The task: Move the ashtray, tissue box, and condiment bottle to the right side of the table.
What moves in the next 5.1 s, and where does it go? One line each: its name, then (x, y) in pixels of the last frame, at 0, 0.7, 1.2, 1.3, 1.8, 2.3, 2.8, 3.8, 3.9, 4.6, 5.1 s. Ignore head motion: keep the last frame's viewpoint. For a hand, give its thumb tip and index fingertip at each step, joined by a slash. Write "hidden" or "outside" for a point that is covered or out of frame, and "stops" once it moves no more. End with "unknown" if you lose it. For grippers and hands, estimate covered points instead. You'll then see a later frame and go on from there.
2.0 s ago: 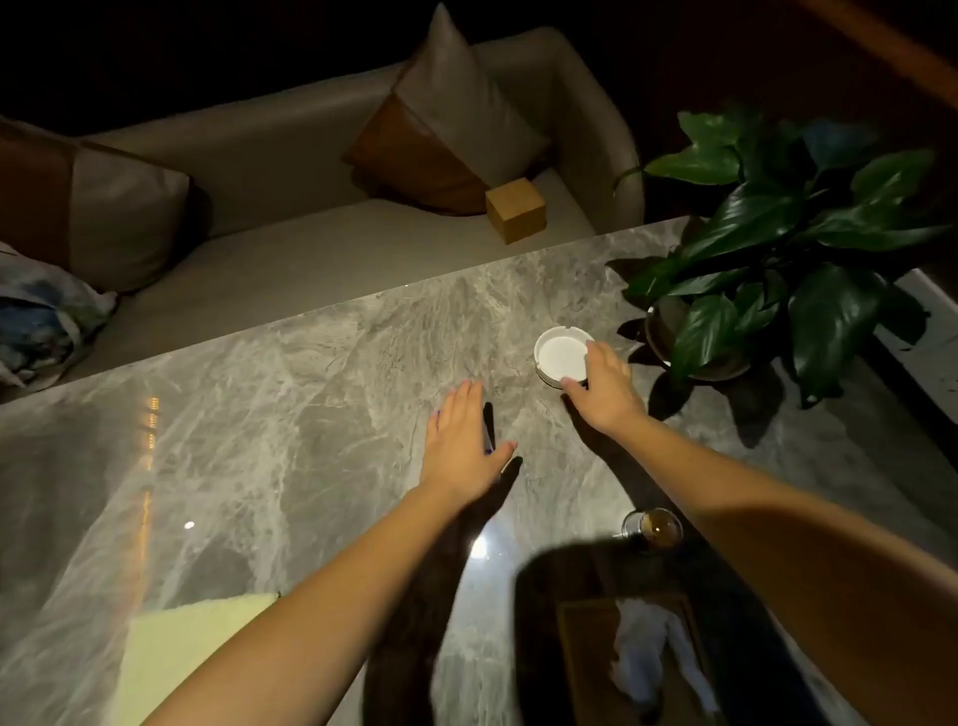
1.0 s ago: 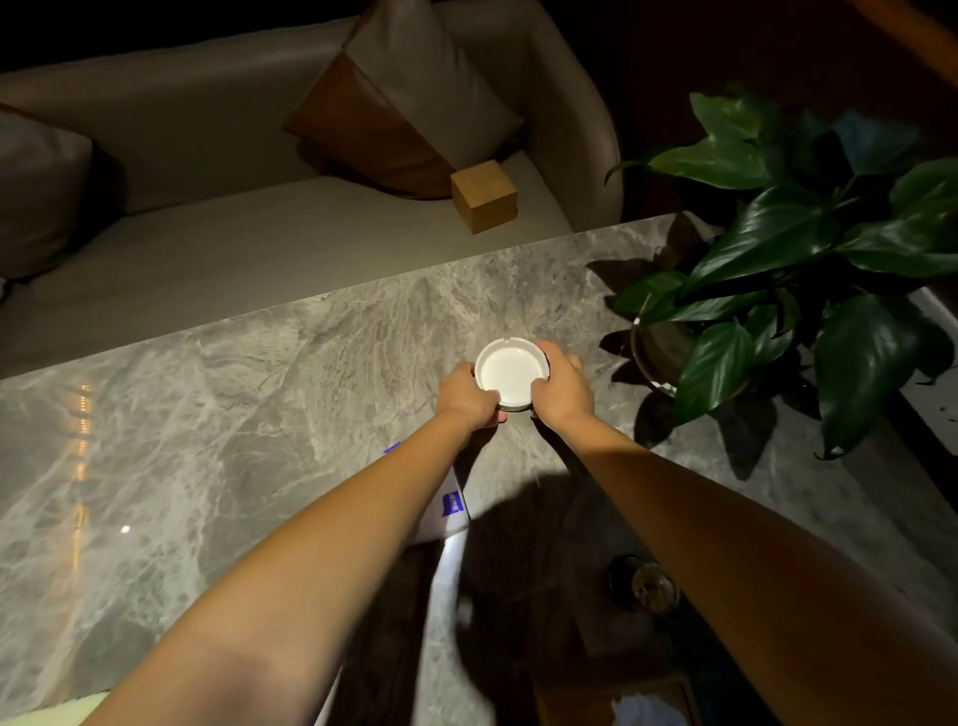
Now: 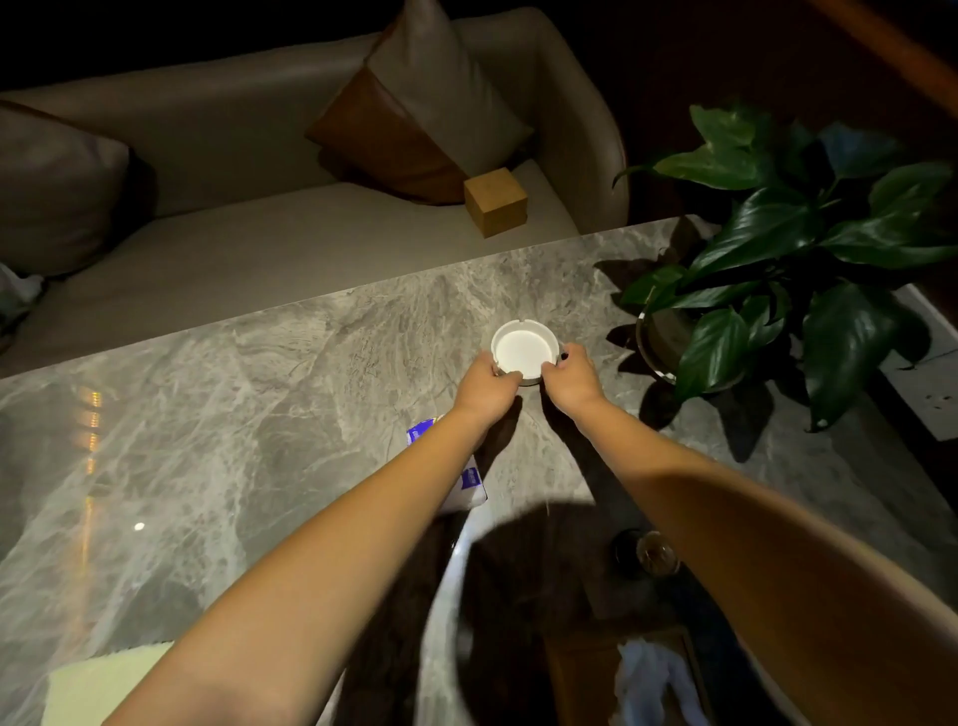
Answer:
blue and white tissue pack: (448, 464) (448, 464) (448, 464) (448, 464) (454, 467) (456, 453) (535, 437) (562, 418) (562, 418) (563, 416) (603, 410)
small condiment bottle with gold cap: (651, 552) (672, 562) (731, 611) stops
left hand: (518, 377)/(508, 361) (675, 552)/(653, 555) (743, 602)/(716, 599) (743, 603)/(707, 591) (455, 460)/(445, 443) (447, 474)/(444, 459) (520, 455)/(520, 443) (597, 448)/(596, 445) (595, 447)/(594, 443) (599, 448)/(606, 460) (475, 474)/(421, 411)
right hand: (547, 366)/(558, 351) (687, 542)/(664, 559) (741, 565)/(728, 594) (743, 558)/(728, 575) (532, 465)/(536, 446) (479, 455)/(478, 440) (563, 431)/(553, 418) (595, 395)/(571, 391) (593, 395)/(572, 390) (595, 412)/(586, 378) (526, 456)/(537, 387)

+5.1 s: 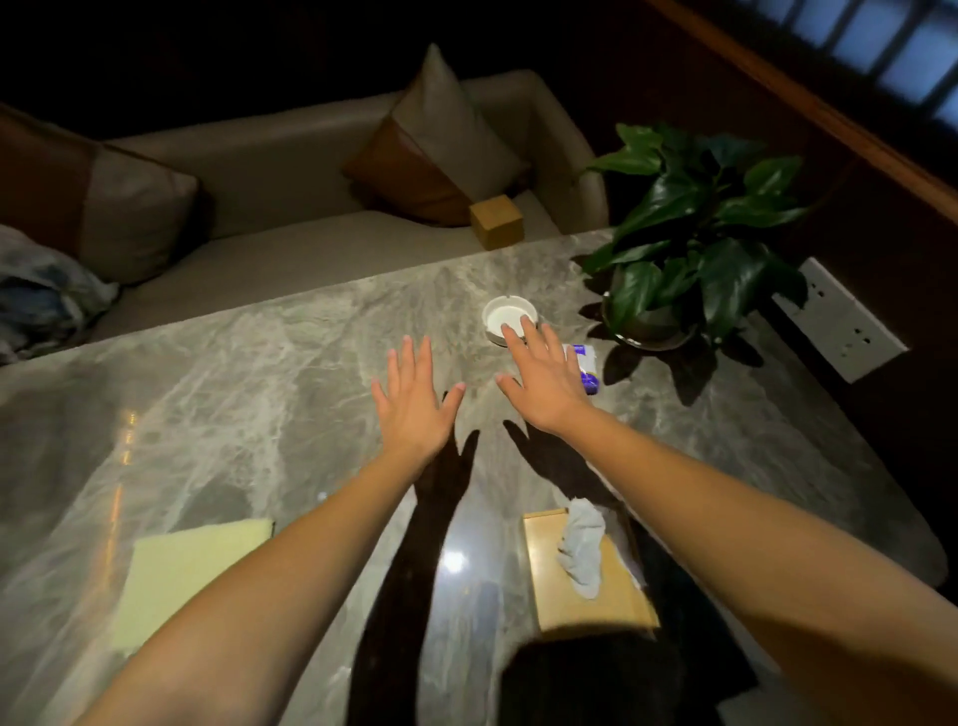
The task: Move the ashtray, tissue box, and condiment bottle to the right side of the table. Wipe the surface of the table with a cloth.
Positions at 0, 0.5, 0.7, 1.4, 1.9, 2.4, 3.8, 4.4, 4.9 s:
folded yellow cloth: (187, 576) (187, 576) (187, 576) (219, 575) (229, 553) (242, 399) (150, 571) (112, 378) (91, 428)
left hand: (459, 377)/(421, 333) (294, 453)/(245, 405) (239, 494)/(192, 451) (62, 566)/(49, 535) (69, 481)/(67, 452) (123, 427)/(114, 397) (9, 513)/(13, 478) outside outside
right hand: (499, 370)/(508, 322) (335, 469)/(338, 406) (292, 500)/(292, 437) (154, 653)/(144, 593) (181, 608)/(159, 553) (188, 437)/(188, 399) (88, 626)/(75, 596) (56, 411)/(52, 390) (33, 474)/(25, 452)

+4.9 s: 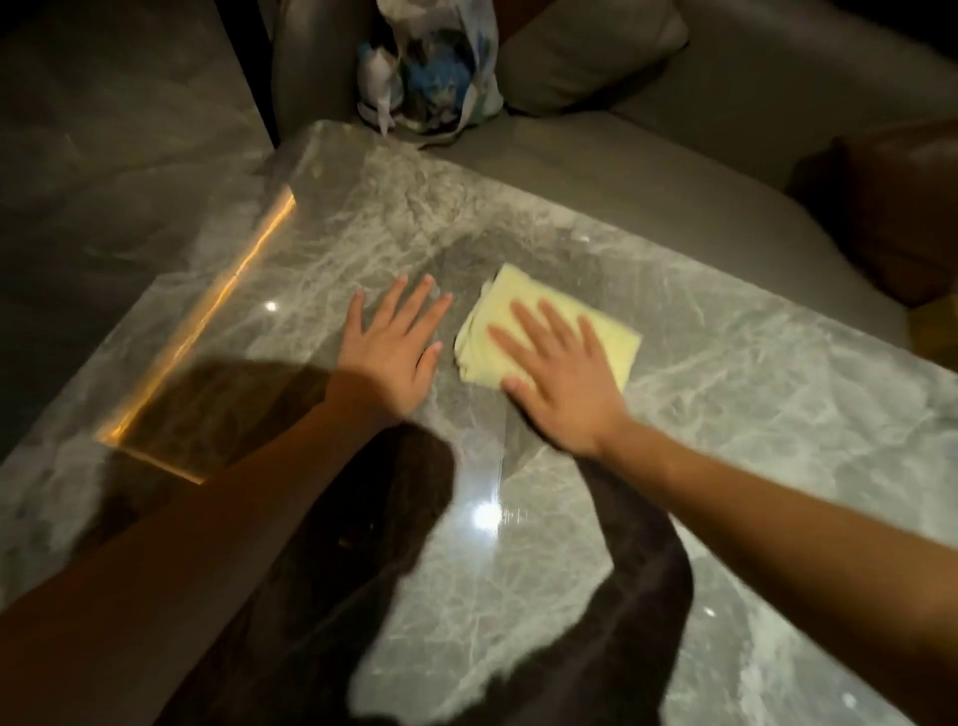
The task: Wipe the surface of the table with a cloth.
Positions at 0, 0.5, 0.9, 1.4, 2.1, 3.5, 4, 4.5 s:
folded yellow cloth: (548, 335) outside (519, 602) (707, 322) (736, 491) (893, 442) outside (940, 649)
left hand: (435, 341)/(439, 295) (418, 447)/(421, 388) (421, 449)/(429, 393) (624, 415)/(623, 354) (624, 421)/(625, 360) (771, 411)/(771, 365) (804, 587)/(830, 542) (806, 561)/(825, 508)
right hand: (507, 375)/(492, 327) outside (473, 659)/(457, 588) (661, 343)/(668, 299) (685, 530)/(672, 464) (833, 449)/(848, 393) outside (869, 635)/(882, 573)

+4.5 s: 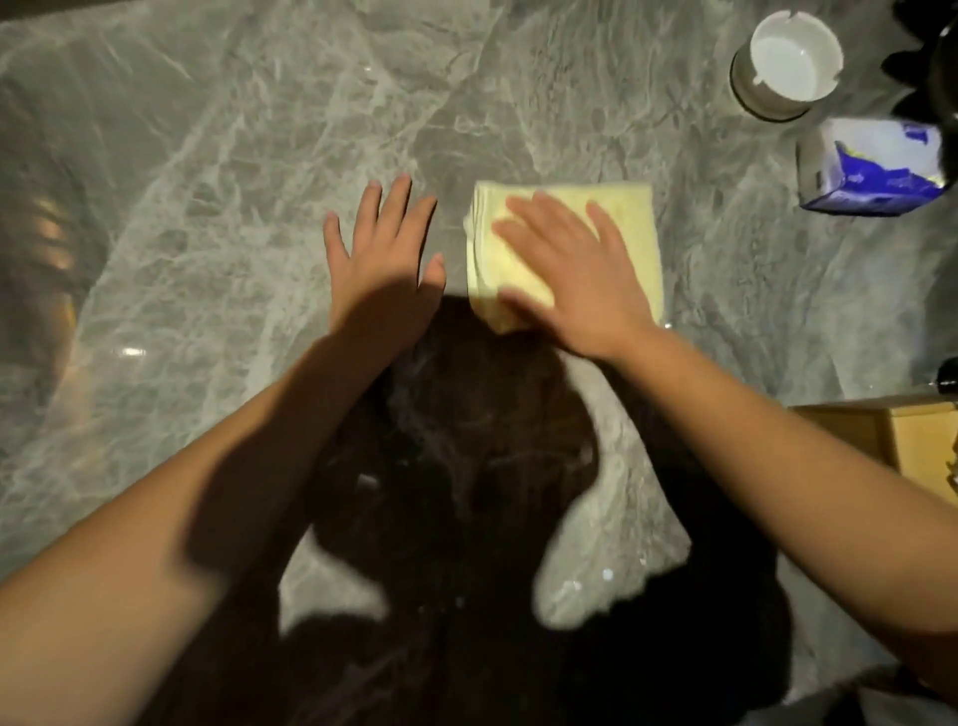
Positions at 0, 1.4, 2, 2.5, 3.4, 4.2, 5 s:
folded yellow cloth: (564, 256) (613, 487) (632, 186) (629, 332) (621, 662) (540, 171) (525, 356)
left hand: (429, 262)/(424, 197) (513, 284)/(519, 230) (503, 168)/(491, 122) unknown
right hand: (503, 289)/(500, 222) (544, 507)/(552, 432) (571, 192)/(586, 134) unknown

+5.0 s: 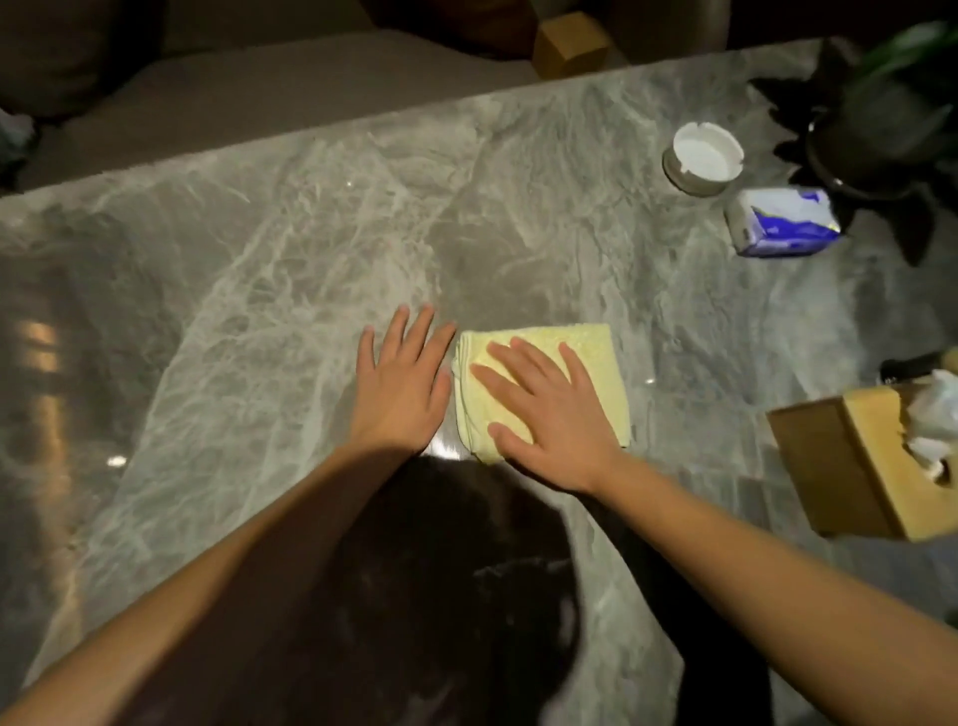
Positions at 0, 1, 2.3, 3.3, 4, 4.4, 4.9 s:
folded yellow cloth: (540, 391) (569, 502) (479, 646) (315, 443) (297, 439) outside outside
left hand: (445, 364)/(446, 321) (462, 441)/(465, 390) (377, 397)/(364, 346) (194, 501)/(139, 457) (187, 499)/(140, 450) (186, 507)/(150, 460) (182, 616)/(123, 572)
right hand: (490, 424)/(476, 368) (506, 532)/(508, 459) outside/(395, 639) (250, 496)/(239, 428) (243, 489)/(226, 433) outside outside

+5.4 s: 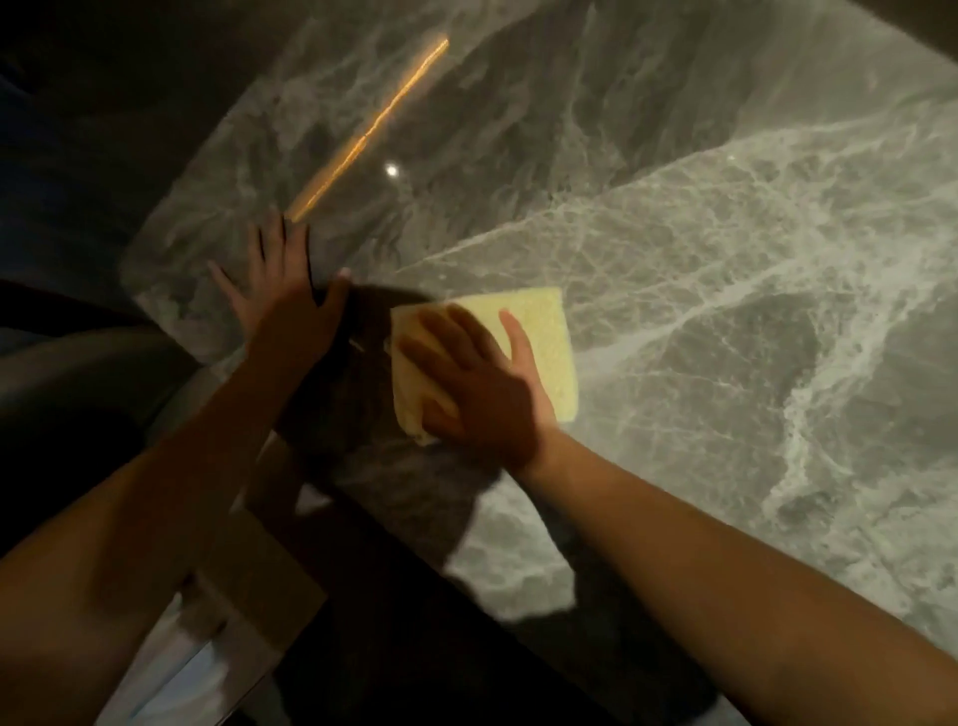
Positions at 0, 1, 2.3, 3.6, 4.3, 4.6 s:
folded yellow cloth: (484, 361) (473, 452) (292, 224) (578, 252) (606, 209) (686, 352)
left hand: (346, 270)/(305, 224) (310, 266)/(291, 215) (204, 228)/(185, 195) (508, 180)/(513, 151) (515, 187)/(506, 136) (558, 231)/(569, 184)
right hand: (425, 405)/(410, 340) (432, 507)/(393, 447) (230, 259)/(212, 215) (510, 263)/(519, 209) (545, 224)/(557, 167) (624, 357)/(634, 304)

